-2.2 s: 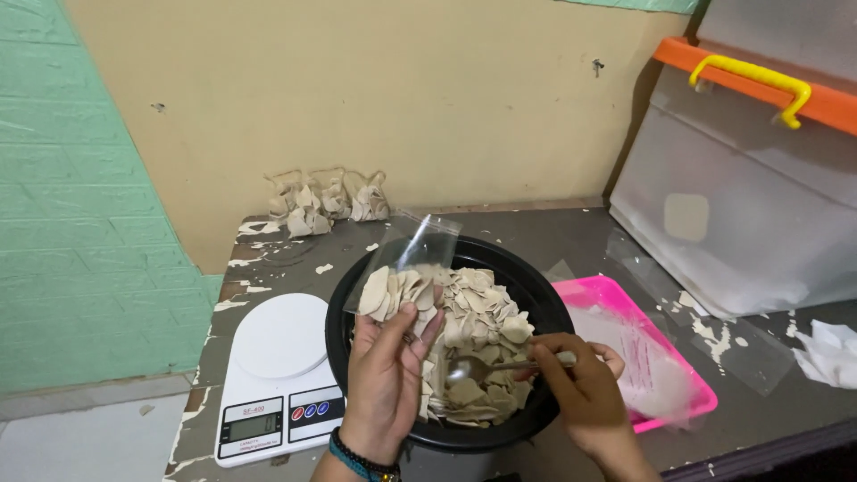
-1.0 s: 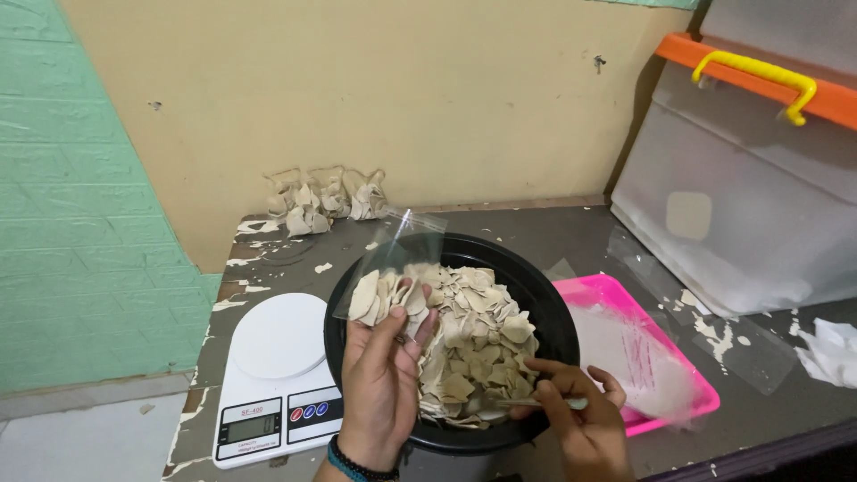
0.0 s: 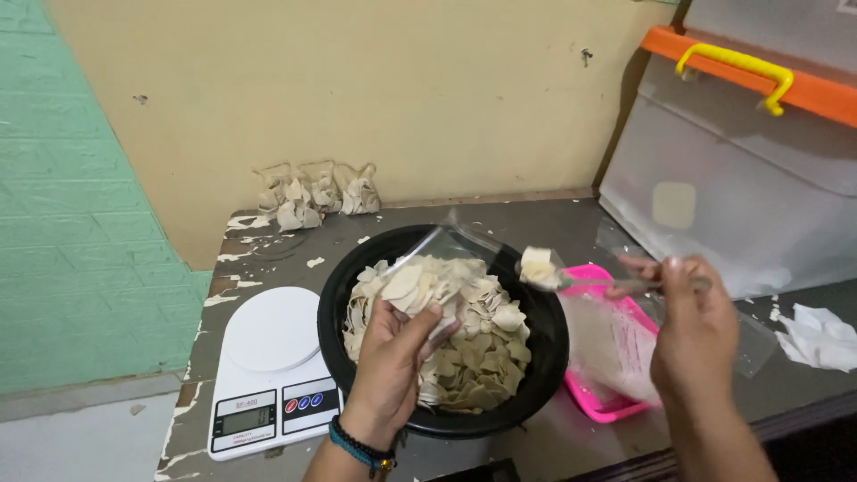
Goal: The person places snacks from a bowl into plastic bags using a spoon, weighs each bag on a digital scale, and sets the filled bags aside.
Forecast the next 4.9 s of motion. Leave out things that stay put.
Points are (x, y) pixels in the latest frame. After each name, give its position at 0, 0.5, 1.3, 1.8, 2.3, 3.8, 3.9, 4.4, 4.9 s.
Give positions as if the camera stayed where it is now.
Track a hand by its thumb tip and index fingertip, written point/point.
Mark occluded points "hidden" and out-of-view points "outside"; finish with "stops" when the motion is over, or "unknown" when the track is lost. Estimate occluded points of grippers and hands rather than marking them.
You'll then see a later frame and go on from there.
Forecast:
clear plastic bag of snack chips: (433, 276) (455, 285) (444, 284) (419, 275) (313, 291) (206, 326) (213, 326) (273, 311) (275, 317)
metal spoon: (603, 281) (517, 261) (600, 275) (501, 375) (512, 358) (539, 347) (548, 353) (532, 361) (538, 369)
left hand: (436, 308)/(419, 282) (446, 313)/(436, 295) (446, 314)/(433, 271) (422, 314)/(404, 270) (320, 324)/(301, 283) (204, 344)/(205, 332) (212, 337)/(211, 331) (269, 317)/(255, 316) (256, 314)/(251, 317)
right hand: (673, 261)/(653, 278) (537, 258)/(525, 278) (670, 277)/(637, 290) (541, 372)/(529, 386) (541, 362)/(524, 374) (581, 355)/(569, 361) (592, 356)/(574, 367) (576, 367)/(560, 373) (583, 373)/(569, 382)

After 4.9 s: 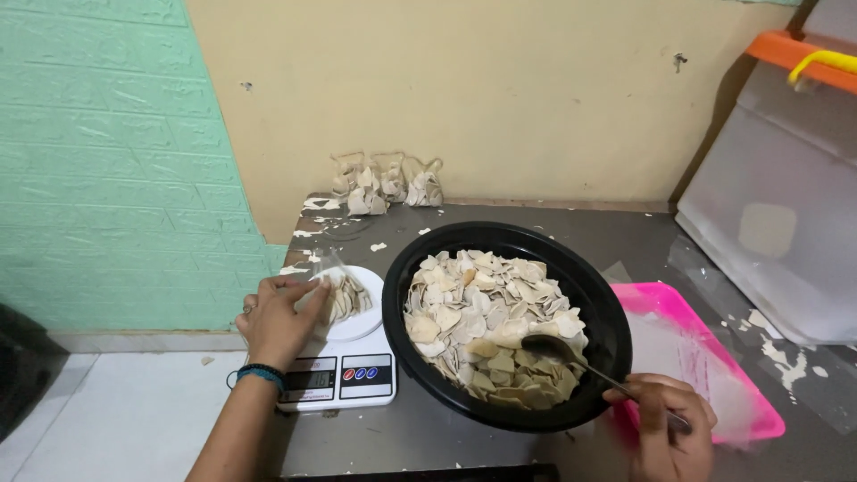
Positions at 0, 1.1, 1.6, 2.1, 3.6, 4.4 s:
clear plastic bag of snack chips: (341, 291) (339, 293) (339, 293) (336, 286) (472, 287) (485, 283)
metal spoon: (596, 374) (615, 364) (624, 367) (612, 346) (594, 340) (598, 349)
left hand: (327, 285)/(321, 287) (243, 301)/(243, 300) (308, 279)/(307, 282) (312, 269)/(314, 273) (443, 262)/(452, 263) (502, 313)/(475, 268)
right hand: (645, 384)/(628, 392) (661, 386)/(655, 386) (675, 396)/(666, 392) (643, 361)/(633, 369) (623, 318)/(613, 349) (625, 327)/(610, 345)

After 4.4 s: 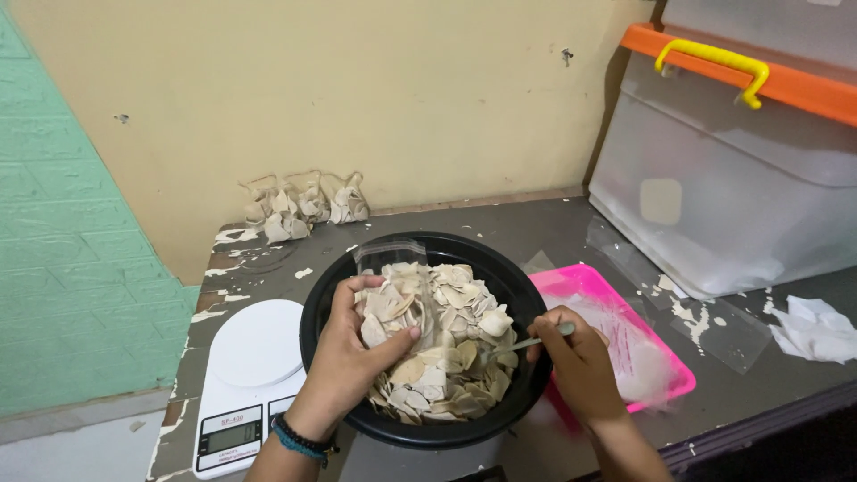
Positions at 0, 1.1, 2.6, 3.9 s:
clear plastic bag of snack chips: (396, 301) (391, 301) (417, 323) (421, 330)
metal spoon: (520, 345) (498, 332) (564, 280) (537, 299)
left hand: (415, 331)/(385, 287) (409, 330)/(385, 293) (428, 360)/(422, 307) (419, 334)/(431, 303)
right hand: (540, 320)/(530, 339) (508, 312)/(500, 330) (607, 259)/(600, 273) (591, 317)/(578, 309)

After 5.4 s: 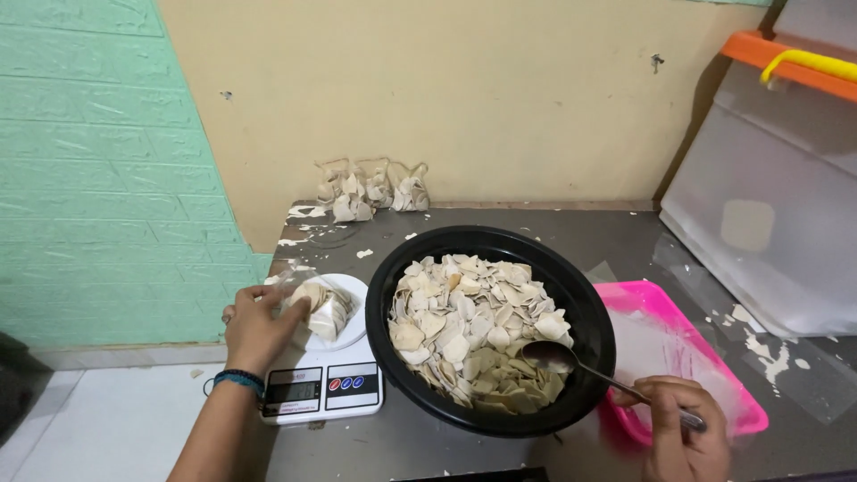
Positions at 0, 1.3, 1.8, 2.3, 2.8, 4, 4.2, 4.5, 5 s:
clear plastic bag of snack chips: (319, 305) (319, 308) (324, 309) (312, 304) (309, 286) (423, 259) (414, 258) (414, 259) (421, 261)
metal spoon: (605, 379) (603, 368) (605, 373) (595, 360) (493, 300) (478, 301) (479, 303) (501, 329) (499, 339)
left hand: (308, 301)/(294, 294) (234, 330)/(217, 328) (298, 309)/(285, 333) (288, 306)/(288, 312) (281, 290)/(278, 289) (443, 283)/(424, 251) (433, 279)/(415, 249) (434, 279)/(413, 247) (436, 280)/(410, 243)
right hand: (658, 387)/(642, 390) (634, 383)/(625, 395) (631, 385)/(623, 400) (626, 373)/(618, 383) (515, 289)/(505, 306) (498, 283)/(499, 299) (498, 288)/(497, 304) (518, 293)/(518, 315) (523, 302)/(521, 322)

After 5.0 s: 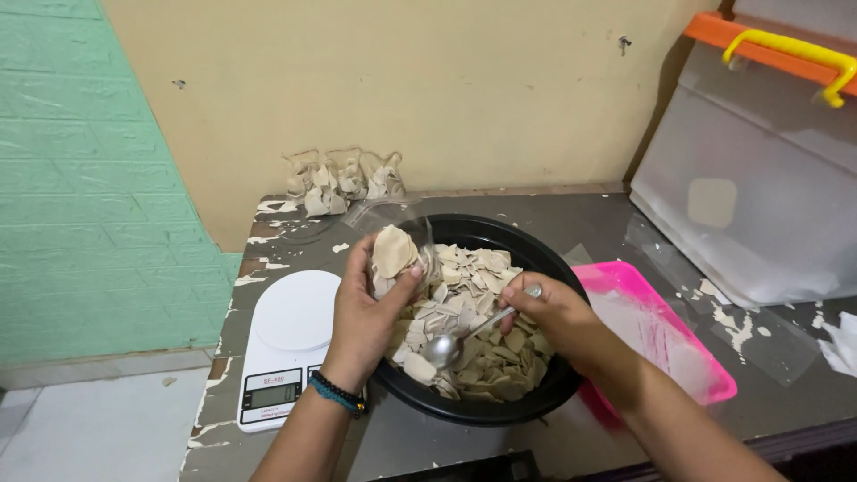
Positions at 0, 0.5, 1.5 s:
clear plastic bag of snack chips: (399, 250) (407, 258) (414, 261)
metal spoon: (482, 325) (483, 355) (504, 357)
left hand: (415, 270)/(387, 233) (422, 276)/(401, 240) (430, 281)/(411, 246)
right hand: (504, 287)/(503, 307) (510, 329)/(505, 354) (538, 323)/(528, 342)

